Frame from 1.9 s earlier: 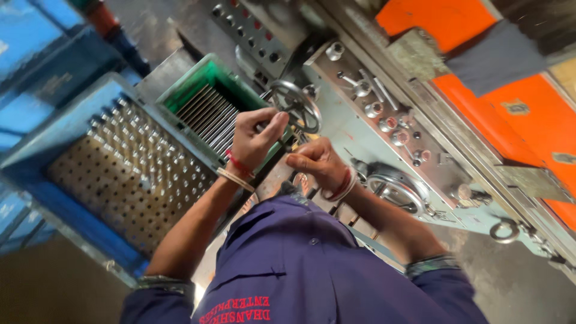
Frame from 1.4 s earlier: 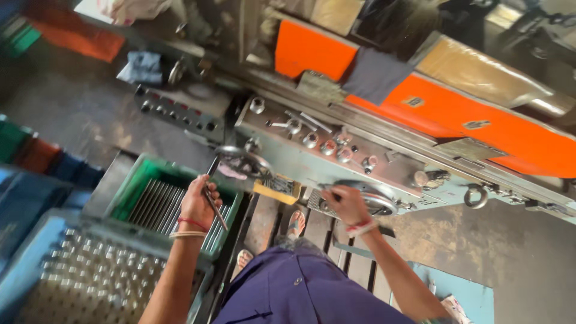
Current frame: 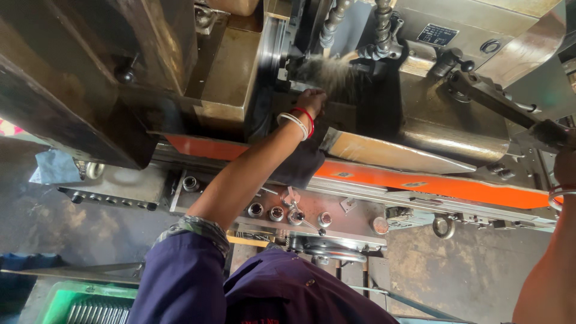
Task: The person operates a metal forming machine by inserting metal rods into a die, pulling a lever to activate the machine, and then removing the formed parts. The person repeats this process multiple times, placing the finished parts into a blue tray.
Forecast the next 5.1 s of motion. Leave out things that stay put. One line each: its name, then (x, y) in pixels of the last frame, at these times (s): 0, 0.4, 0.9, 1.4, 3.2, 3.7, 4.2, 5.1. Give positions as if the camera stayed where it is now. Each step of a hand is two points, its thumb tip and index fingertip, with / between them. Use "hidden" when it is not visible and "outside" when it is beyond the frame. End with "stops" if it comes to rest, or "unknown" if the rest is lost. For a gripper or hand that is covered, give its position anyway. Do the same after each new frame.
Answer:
steel rod with clamp collar: hidden (340, 105) (341, 100) (338, 99) (336, 64) hidden hidden hidden
steel rod with clamp collar: (331, 63) (337, 63) (340, 66) (335, 64) (319, 71) hidden hidden (200, 279)
left hand: (333, 83)/(331, 81) (339, 43)/(343, 56) (329, 40)/(332, 51) (330, 41)/(333, 54) (311, 50)/(310, 48) unknown
right hand: (563, 128)/(558, 143) (572, 131)/(568, 146) outside/(568, 150) (567, 150)/outside (562, 160)/(561, 155) (514, 217)/(508, 203) (337, 200)/(340, 197) (231, 276)/(214, 267)

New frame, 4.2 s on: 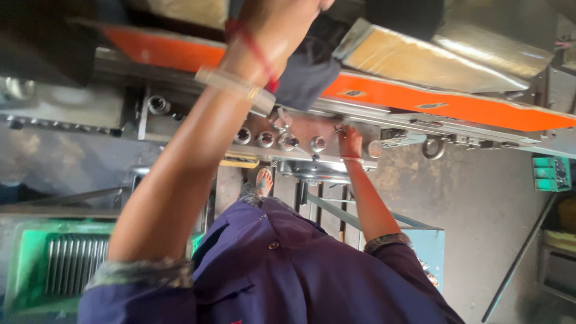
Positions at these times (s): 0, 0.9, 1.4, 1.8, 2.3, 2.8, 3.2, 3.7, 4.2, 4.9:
steel rod with clamp collar: hidden (188, 212) (184, 228) (191, 214) (202, 204) (182, 221) (198, 224) (179, 231) (196, 224) (194, 228)
metal micrometer gauge: hidden (210, 213) (202, 227) (204, 220) (210, 227) (209, 242) (212, 246) (217, 249) (212, 253) (209, 256)
right hand: (333, 122)/(335, 118) (223, 210)/(203, 203) (209, 219)/(190, 219) (206, 223)/(190, 217) (202, 233)/(198, 222) (203, 246)/(206, 235) (209, 254)/(199, 240) (210, 255)/(209, 246) (210, 260)/(200, 248) (207, 260)/(193, 248)

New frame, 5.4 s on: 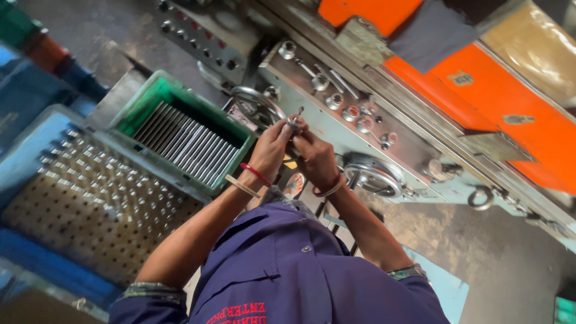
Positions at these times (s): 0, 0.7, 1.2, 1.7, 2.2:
steel rod with clamp collar: (293, 126) (207, 83) (200, 67) (194, 74) (196, 81)
metal micrometer gauge: (297, 147) (316, 107) (329, 80) (251, 125) (267, 72)
left hand: (290, 125)/(302, 123) (223, 69)/(220, 78) (193, 44)/(209, 60) (186, 49)/(205, 62) (200, 52)/(206, 69)
right hand: (288, 147)/(293, 141) (406, 138)/(414, 138) (329, 92)/(324, 89) (248, 125)/(241, 137) (267, 73)/(261, 79)

